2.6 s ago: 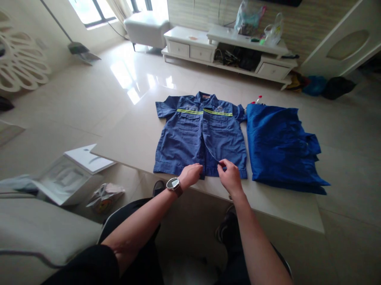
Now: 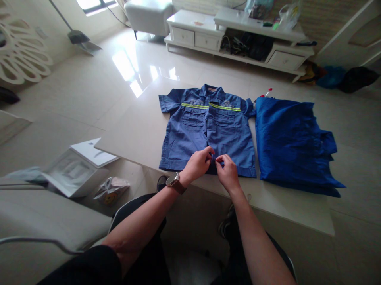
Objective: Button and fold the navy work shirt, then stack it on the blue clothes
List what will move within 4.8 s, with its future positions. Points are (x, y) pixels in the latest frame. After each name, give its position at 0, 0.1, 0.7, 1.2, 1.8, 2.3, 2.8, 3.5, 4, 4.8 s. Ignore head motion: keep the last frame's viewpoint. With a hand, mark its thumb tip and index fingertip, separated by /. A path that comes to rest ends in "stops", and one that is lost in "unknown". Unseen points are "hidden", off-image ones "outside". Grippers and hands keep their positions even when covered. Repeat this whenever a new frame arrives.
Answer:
left hand: (208, 161)/(214, 156) (209, 160)/(214, 155) (221, 162)/(219, 162) (217, 155)/(210, 158) (215, 156)/(203, 160) (219, 161)/(211, 159) (215, 159)/(209, 158) (217, 159)/(212, 155) (220, 157)/(213, 165) (219, 159)/(214, 162)
right hand: (217, 162)/(216, 163) (217, 162)/(216, 162) (223, 159)/(223, 159) (216, 160)/(215, 162) (216, 158)/(216, 160) (218, 157)/(218, 160) (216, 160)/(215, 161) (216, 156)/(217, 158) (223, 153)/(225, 156) (220, 155)/(222, 156)

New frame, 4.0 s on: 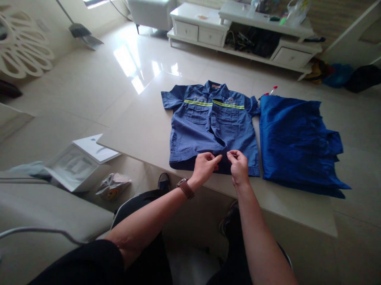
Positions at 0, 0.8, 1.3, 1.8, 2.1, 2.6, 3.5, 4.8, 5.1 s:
navy work shirt with yellow stripe: (213, 127) (212, 127) (213, 128) (211, 128) (206, 128) (205, 130) (206, 143) stops
left hand: (224, 155)/(217, 163) (223, 157)/(217, 160) (220, 159)/(218, 166) (177, 132)/(172, 137) (169, 132)/(164, 132) (161, 139)/(156, 143) (196, 164)/(196, 166) (207, 163)/(210, 163) (206, 164)/(211, 159)
right hand: (227, 151)/(228, 154) (224, 153)/(225, 154) (228, 154)/(230, 155) (224, 156)/(225, 159) (214, 166)/(214, 166) (215, 175)/(215, 172) (209, 175)/(200, 167) (214, 165)/(213, 160) (212, 163)/(210, 160)

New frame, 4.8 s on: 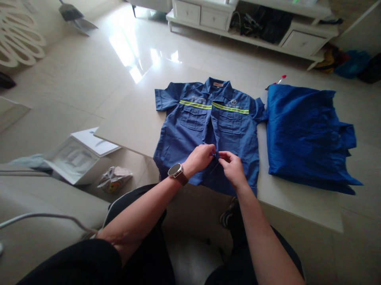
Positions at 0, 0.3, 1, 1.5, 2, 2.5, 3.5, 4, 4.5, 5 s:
navy work shirt with yellow stripe: (211, 135) (210, 135) (211, 134) (211, 134) (211, 135) (211, 136) (210, 139) (209, 139) (210, 142) (210, 144)
left hand: (210, 157)/(214, 157) (209, 158)/(215, 153) (218, 155)/(215, 150) (216, 154)/(214, 147) (216, 154)/(215, 156) (216, 153)/(211, 157) (215, 161)/(211, 161) (210, 163)/(211, 165) (201, 154)/(203, 156) (203, 158)/(206, 157)

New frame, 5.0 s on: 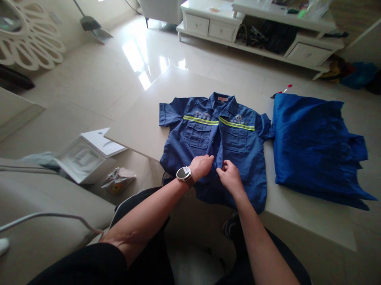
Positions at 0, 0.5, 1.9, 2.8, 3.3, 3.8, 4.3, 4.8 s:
left hand: (208, 164)/(212, 163) (212, 164)/(213, 161) (217, 160)/(222, 160) (221, 161)/(223, 157) (222, 161)/(223, 154) (218, 175)/(219, 174) (212, 169)/(217, 169) (213, 163)/(216, 161)
right hand: (218, 169)/(219, 166) (220, 168)/(219, 162) (226, 161)/(223, 161) (227, 161)/(228, 162) (229, 159)/(229, 162) (225, 160)/(231, 159) (216, 171)/(219, 164) (222, 170)/(223, 157)

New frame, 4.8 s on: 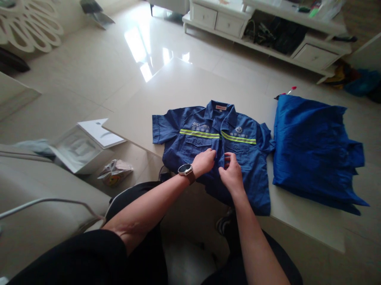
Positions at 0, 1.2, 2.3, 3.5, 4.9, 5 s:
navy work shirt with yellow stripe: (218, 153) (217, 151) (218, 152) (217, 159) (217, 163) (217, 164)
left hand: (213, 161)/(215, 159) (222, 160)/(225, 160) (222, 162)/(225, 156) (217, 165)/(221, 160) (221, 158)/(224, 152) (219, 158)/(224, 151)
right hand: (222, 167)/(223, 155) (225, 159)/(228, 155) (229, 157)/(229, 159) (226, 164)/(231, 153) (226, 159)/(227, 154) (227, 158)/(228, 154)

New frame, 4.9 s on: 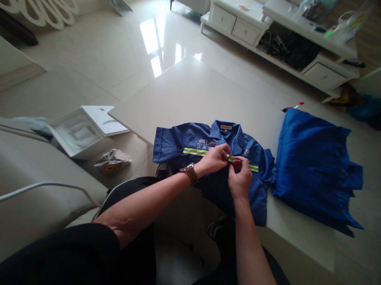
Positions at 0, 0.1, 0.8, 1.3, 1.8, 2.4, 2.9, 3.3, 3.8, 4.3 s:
navy work shirt with yellow stripe: (221, 168) (221, 168) (221, 169) (221, 169) (222, 171) (222, 171) (222, 172) (216, 169) (217, 152) (215, 153)
left hand: (226, 163)/(230, 157) (224, 163)/(230, 157) (231, 164)/(225, 165) (230, 162)/(223, 167) (228, 163)/(225, 168) (226, 168)/(226, 169) (227, 168)/(225, 170) (215, 170)/(220, 157) (215, 138)/(216, 125) (179, 143)/(176, 131)
right hand: (231, 165)/(233, 160) (232, 164)/(234, 160) (233, 166)/(231, 162) (233, 164)/(231, 161) (234, 163)/(233, 165) (233, 162)/(234, 164) (231, 164)/(233, 162) (224, 174)/(225, 167) (231, 148)/(235, 140) (247, 184)/(251, 181)

